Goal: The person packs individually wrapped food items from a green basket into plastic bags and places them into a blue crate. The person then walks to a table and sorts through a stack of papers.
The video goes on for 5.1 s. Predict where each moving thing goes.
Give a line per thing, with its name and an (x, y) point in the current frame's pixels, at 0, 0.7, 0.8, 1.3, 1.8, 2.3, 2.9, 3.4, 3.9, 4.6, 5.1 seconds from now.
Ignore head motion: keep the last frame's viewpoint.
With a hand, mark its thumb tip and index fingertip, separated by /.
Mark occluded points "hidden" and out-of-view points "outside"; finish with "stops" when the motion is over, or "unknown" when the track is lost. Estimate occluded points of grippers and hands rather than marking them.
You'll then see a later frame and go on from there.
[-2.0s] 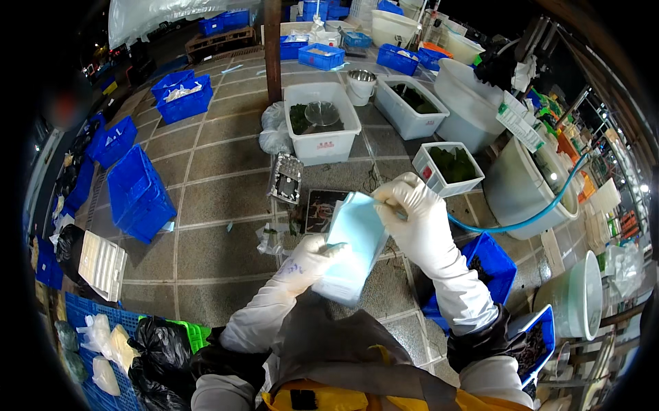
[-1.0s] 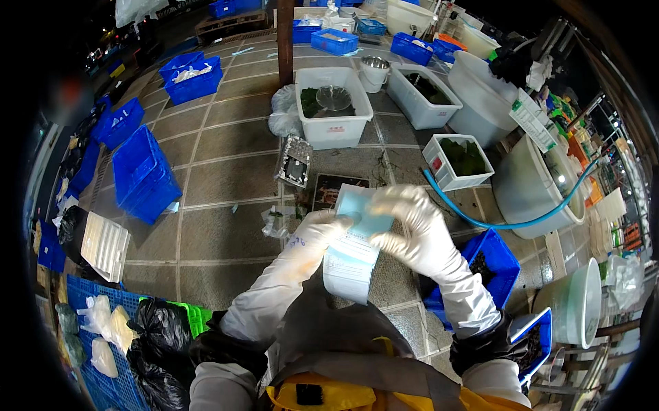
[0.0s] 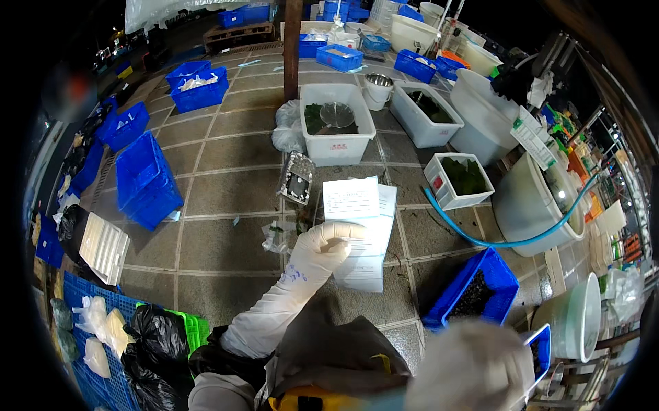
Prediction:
white label strips with light blue backing: (360, 232) (345, 222) (350, 223) (343, 222) (368, 227) (359, 231) (360, 236) (353, 248) (343, 258) (348, 239) (333, 224)
left hand: (333, 248)/(345, 236) (336, 241)/(347, 228) (340, 241)/(346, 223) (331, 235)/(331, 201) (346, 248)/(317, 182) (338, 246)/(303, 193) (335, 246)/(343, 248) (348, 255)/(345, 245) (338, 252)/(338, 249) (339, 256)/(342, 242) (325, 245)/(336, 228)
right hand: (412, 398)/(427, 391) (365, 267)/(381, 249) (361, 258)/(370, 249) (411, 238)/(411, 224) (382, 254)/(379, 238) (373, 255)/(371, 238) (374, 251)/(373, 227) (372, 241)/(372, 223) (362, 264)/(365, 240) (372, 258)/(381, 236) outside

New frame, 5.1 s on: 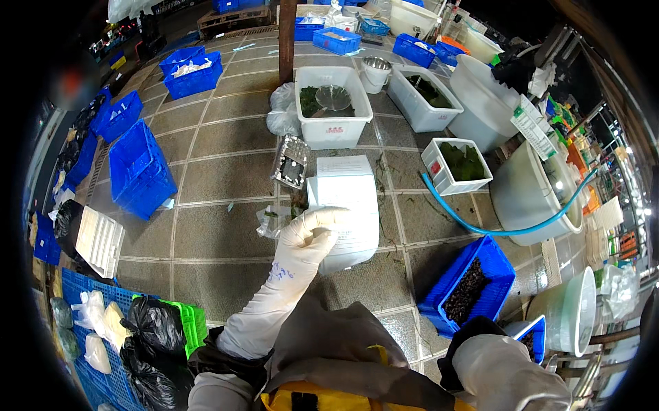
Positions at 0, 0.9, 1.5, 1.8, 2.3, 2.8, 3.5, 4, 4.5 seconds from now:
white label strips with light blue backing: (345, 212) (349, 219) (386, 236) (407, 232) (358, 230) (432, 229) (432, 239) (425, 256) (430, 263)
left hand: (335, 234)/(347, 216) (337, 230)/(336, 198) (373, 264)/(381, 248) (397, 243)/(397, 229) (358, 217)/(342, 179) (398, 254)/(399, 247) (410, 250)/(405, 248) (414, 261)/(411, 253) (408, 254)/(406, 251)
right hand: outside (399, 230)/(406, 219) (413, 215)/(410, 204) (424, 251)/(418, 243) (461, 249)/(456, 233) (447, 245)/(442, 224) (448, 243)/(447, 234) (438, 247)/(438, 230) (453, 252)/(446, 240)

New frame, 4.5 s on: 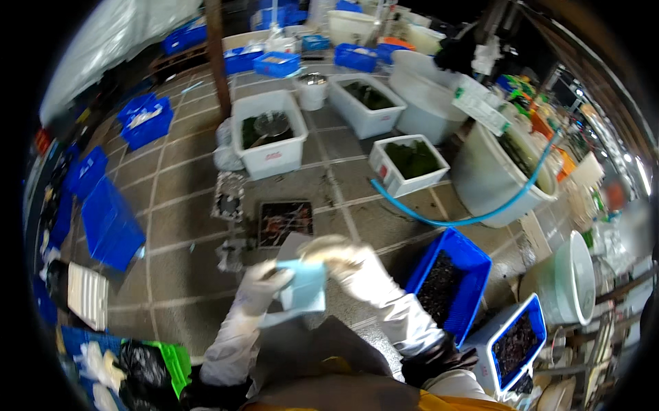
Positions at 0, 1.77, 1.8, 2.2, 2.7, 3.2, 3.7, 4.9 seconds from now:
white label strips with light blue backing: (301, 283) (303, 271) (305, 275) (304, 265) (296, 270) (290, 270) (275, 271) (243, 214)
left hand: (282, 275)/(286, 271) (273, 252)/(289, 258) (272, 252)/(289, 258) (298, 271)/(298, 266) (286, 269)/(290, 261) (284, 271)/(285, 264) (271, 275)/(278, 270) (251, 223)/(249, 219)
right hand: (312, 270)/(300, 257) (307, 259)/(302, 243) (307, 260)/(301, 246) (312, 253)/(308, 243) (309, 268)/(308, 238) (310, 282)/(308, 252) outside (245, 213)/(245, 207)

